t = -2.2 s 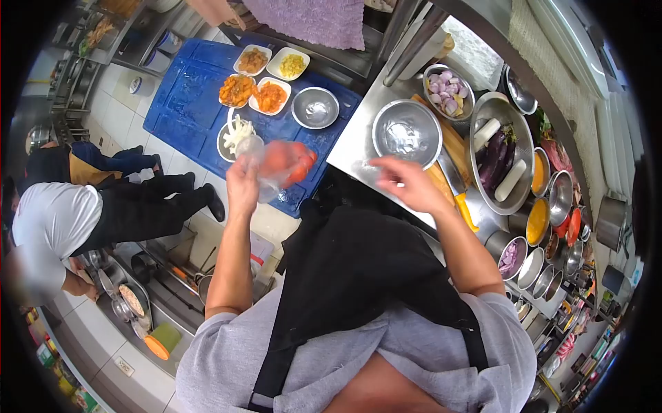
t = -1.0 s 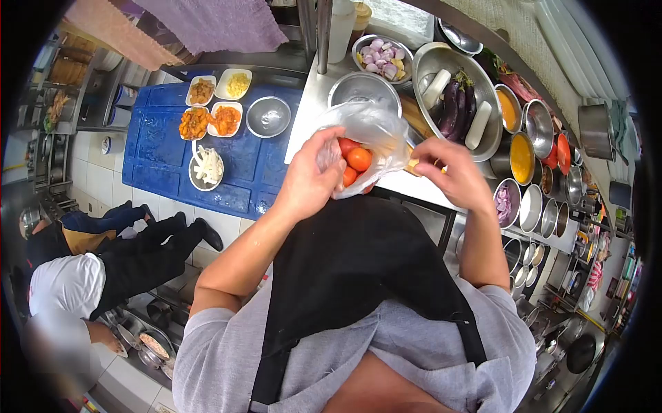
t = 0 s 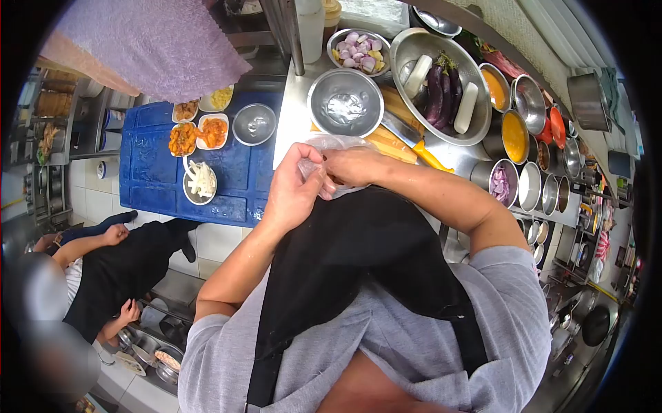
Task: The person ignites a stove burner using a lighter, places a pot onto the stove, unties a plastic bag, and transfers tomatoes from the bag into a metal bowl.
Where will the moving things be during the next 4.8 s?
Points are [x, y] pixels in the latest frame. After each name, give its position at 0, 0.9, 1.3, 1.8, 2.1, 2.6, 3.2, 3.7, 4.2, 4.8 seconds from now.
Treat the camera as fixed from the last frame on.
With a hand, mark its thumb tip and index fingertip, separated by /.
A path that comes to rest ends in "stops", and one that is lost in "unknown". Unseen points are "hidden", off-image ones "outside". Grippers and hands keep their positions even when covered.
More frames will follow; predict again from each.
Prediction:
clear plastic bag of tomatoes: [336, 160] [350, 149] [326, 158] [315, 158] [318, 168] [315, 161] [315, 153] [322, 172] [319, 161] [320, 145]
pair of red tomatoes: hidden hidden hidden hidden hidden hidden hidden [354, 72] [348, 94] [342, 115]
left hand: [322, 170]/[318, 160] [317, 172]/[316, 159] [309, 191]/[310, 187] [310, 187]/[313, 183] [296, 174]/[300, 170] [294, 157]/[296, 153] [296, 170]/[300, 155] [289, 197]/[300, 166] [307, 192]/[299, 132] [296, 190]/[293, 131]
right hand: [332, 179]/[327, 174] [357, 82]/[346, 64] [320, 175]/[313, 172] [303, 173]/[302, 164] [316, 174]/[306, 165] [308, 170]/[305, 165] [327, 176]/[321, 168] [349, 84]/[321, 50] [335, 122]/[334, 127] [323, 166]/[311, 158]

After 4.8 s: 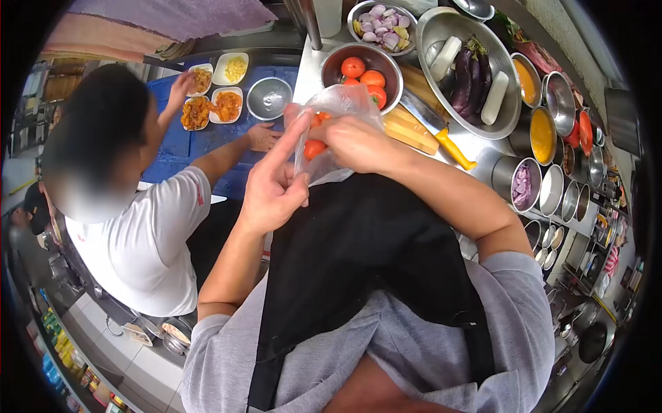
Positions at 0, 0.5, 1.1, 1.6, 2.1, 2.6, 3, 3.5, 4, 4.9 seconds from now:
clear plastic bag of tomatoes: [331, 132] [317, 114] [299, 130] [292, 120] [283, 120] [290, 121] [293, 119] [316, 127] [308, 142] [325, 146]
red tomato: hidden hidden hidden hidden hidden hidden [316, 129] [377, 69] [366, 71] [366, 71]
left hand: [302, 180]/[301, 116] [298, 167]/[299, 109] [281, 171]/[271, 112] [282, 168]/[279, 114] [258, 159]/[246, 105] [261, 168]/[245, 107] [272, 167]/[263, 100] [288, 191]/[292, 133] [296, 189]/[295, 131] [294, 181]/[293, 123]
right hand: [336, 150]/[324, 142] [294, 156]/[290, 133] [294, 150]/[292, 139] [297, 146]/[288, 125] [307, 145]/[303, 137] [335, 148]/[335, 140] [332, 146]/[300, 124] [374, 83]/[366, 60] [320, 150]/[321, 150] [330, 153]/[329, 143]

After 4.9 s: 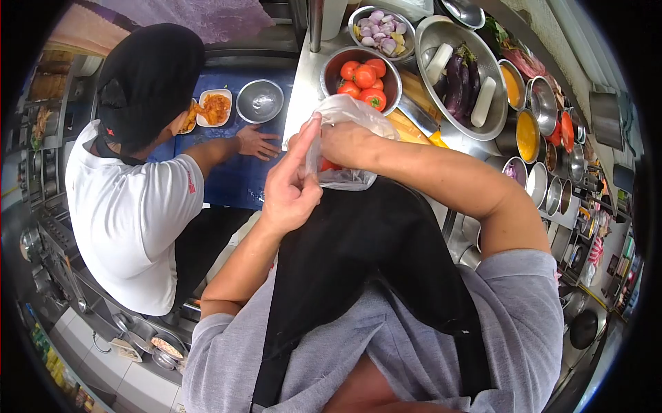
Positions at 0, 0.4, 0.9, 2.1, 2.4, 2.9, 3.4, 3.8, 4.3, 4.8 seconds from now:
clear plastic bag of tomatoes: [343, 145] [344, 156] [346, 150] [378, 142] [383, 141] [346, 128] [343, 157] [334, 146] [325, 131] [323, 126]
left hand: [309, 180]/[312, 120] [321, 194]/[326, 129] [321, 182]/[316, 109] [348, 176]/[349, 100] [346, 178]/[349, 101] [306, 156]/[297, 86] [305, 180]/[306, 113] [283, 190]/[270, 114] [275, 152]/[295, 130] [296, 147]/[318, 98]
right hand: [334, 154]/[332, 144] [340, 170]/[336, 161] [331, 151]/[334, 153] [361, 161]/[362, 154] [348, 155]/[341, 144] [354, 137]/[359, 124] [358, 155]/[350, 147] [354, 124]/[341, 118] [339, 128]/[341, 119] [289, 122]/[291, 116]

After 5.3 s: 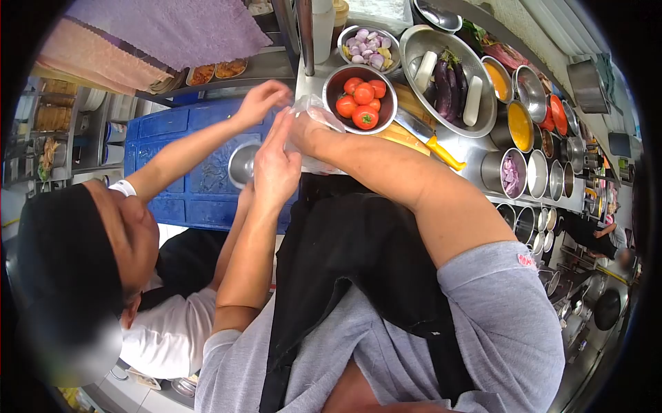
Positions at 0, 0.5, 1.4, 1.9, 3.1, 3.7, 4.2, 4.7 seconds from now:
clear plastic bag of tomatoes: [316, 129] [316, 118] [274, 133] [258, 109] [519, 162] [533, 276] [450, 251] [538, 171]
red tomato: hidden [323, 124] [385, 78] [383, 98] hidden [391, 104] stops
left hand: [286, 152]/[290, 110] [272, 133]/[270, 93] [281, 141]/[287, 136] [230, 112]/[249, 101] [498, 207]/[513, 152] [551, 277]/[548, 258] [474, 251]/[466, 251] [473, 243]/[478, 215]
right hand: [297, 136]/[299, 133] [334, 132]/[333, 125] [382, 83]/[386, 66] [387, 82]/[388, 71] [525, 162]/[518, 141] [596, 282]/[605, 258] [490, 264]/[494, 255] [534, 192]/[535, 184]

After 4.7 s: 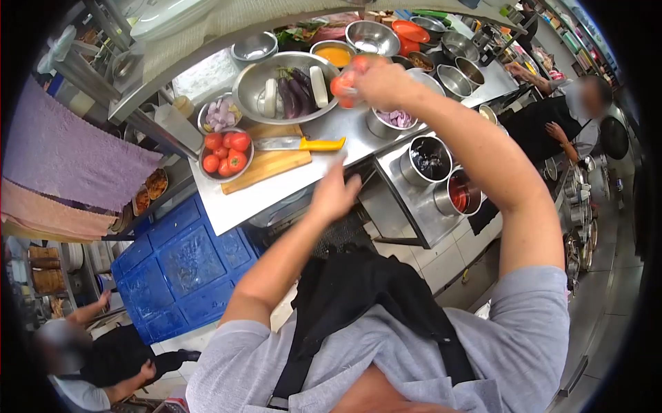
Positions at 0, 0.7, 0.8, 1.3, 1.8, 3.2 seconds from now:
clear plastic bag of tomatoes: [354, 83] [324, 83] [355, 114] [366, 155] [377, 41] [342, 147]
left hand: [366, 188]/[356, 163] [356, 120]/[367, 128] [373, 136]/[376, 132] [360, 157]/[354, 151] [386, 101]/[377, 99] [363, 157]/[374, 145]
right hand: [367, 100]/[368, 93] [386, 150]/[384, 144] [394, 136]/[401, 134] [371, 156]/[373, 150] [402, 109]/[396, 115] [368, 153]/[372, 144]

